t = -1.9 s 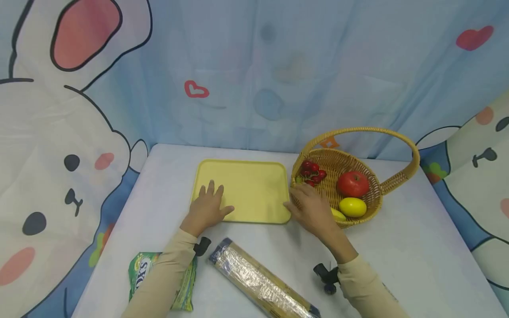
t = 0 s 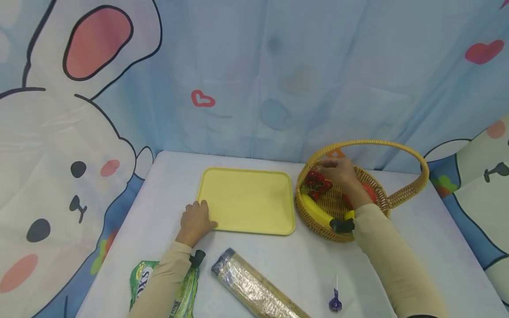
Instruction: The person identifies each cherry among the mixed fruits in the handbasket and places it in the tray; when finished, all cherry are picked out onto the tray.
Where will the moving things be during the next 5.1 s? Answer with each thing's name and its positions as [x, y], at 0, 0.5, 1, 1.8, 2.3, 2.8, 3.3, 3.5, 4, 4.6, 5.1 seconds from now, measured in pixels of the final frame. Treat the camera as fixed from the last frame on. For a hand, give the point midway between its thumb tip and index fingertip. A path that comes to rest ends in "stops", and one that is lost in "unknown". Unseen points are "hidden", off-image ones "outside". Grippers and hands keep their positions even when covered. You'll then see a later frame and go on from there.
dark red cherry: [314, 177] [314, 176] [313, 177] [323, 174] [312, 185] [272, 185] [239, 185] [234, 185] [231, 187] [231, 190] [234, 196]
right hand: [331, 165] [325, 171] [323, 173] [334, 172] [321, 186] [285, 187] [253, 185] [248, 185] [243, 187] [244, 188] [247, 187]

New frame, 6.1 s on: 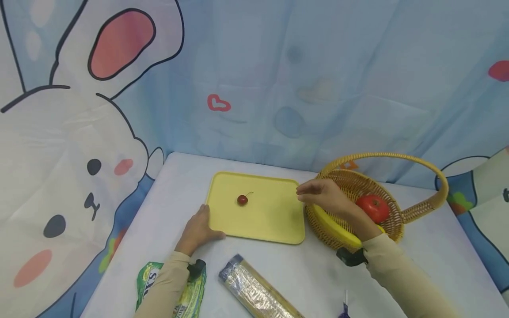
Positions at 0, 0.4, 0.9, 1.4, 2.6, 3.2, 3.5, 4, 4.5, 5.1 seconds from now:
bright red cherry: [332, 188] [332, 188] [332, 188] hidden [335, 179] [318, 204] [293, 214] [270, 206] [259, 202] [260, 202]
right hand: [310, 194] [333, 190] [346, 176] [342, 184] [343, 178] [327, 204] [304, 214] [281, 205] [269, 201] [272, 201]

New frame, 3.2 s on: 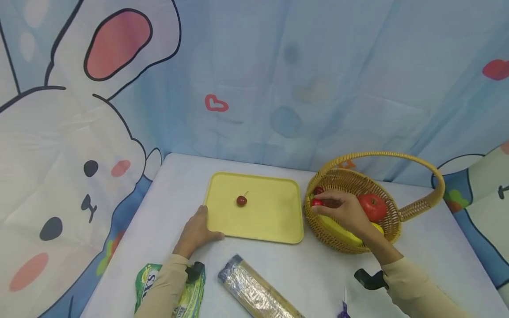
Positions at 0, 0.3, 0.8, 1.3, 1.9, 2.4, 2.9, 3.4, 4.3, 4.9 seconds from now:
bright red cherry: [317, 203] [292, 214] [268, 206] [258, 202] stops
right hand: [326, 204] [302, 213] [279, 205] [268, 200] [271, 201] [292, 220] [329, 198] [335, 183] [329, 190] [332, 184]

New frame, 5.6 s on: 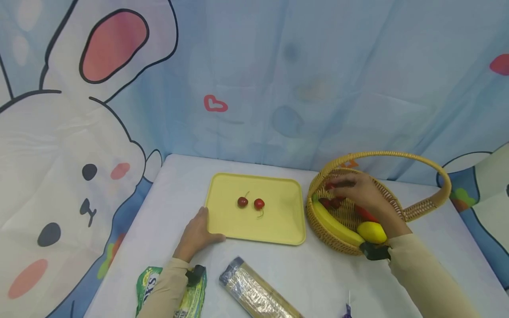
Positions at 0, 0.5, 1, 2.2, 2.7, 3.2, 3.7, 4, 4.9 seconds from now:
dark red cherry: [329, 186] [313, 200] [290, 209] [276, 207] stops
right hand: [341, 185] [323, 201] [302, 209] [289, 206] [288, 206] [297, 207] [334, 190] [348, 179] [345, 189]

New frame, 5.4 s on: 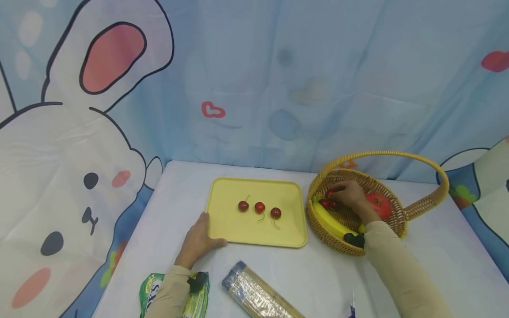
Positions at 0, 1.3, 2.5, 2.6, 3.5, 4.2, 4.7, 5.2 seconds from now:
bright red cherry: [331, 193] [343, 197] [271, 227] [265, 227] [229, 221] stops
right hand: [340, 191] [352, 195] [282, 226] [276, 225] [242, 220] [240, 220] [251, 224] [288, 231]

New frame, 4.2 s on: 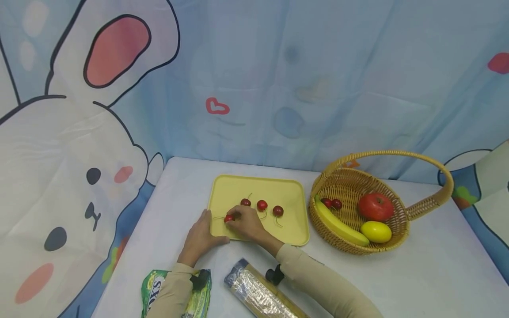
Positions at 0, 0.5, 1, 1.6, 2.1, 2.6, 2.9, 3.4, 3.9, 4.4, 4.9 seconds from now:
dark red cherry: [336, 204] [336, 204] [336, 204] [336, 204] [336, 204] [337, 205] [335, 204] [335, 199] [337, 198] [320, 215] [282, 227]
right hand: [242, 217] [253, 222] [291, 229] [339, 192] [350, 186] [346, 200] [344, 202] [343, 198] [345, 198] [328, 216] [293, 227]

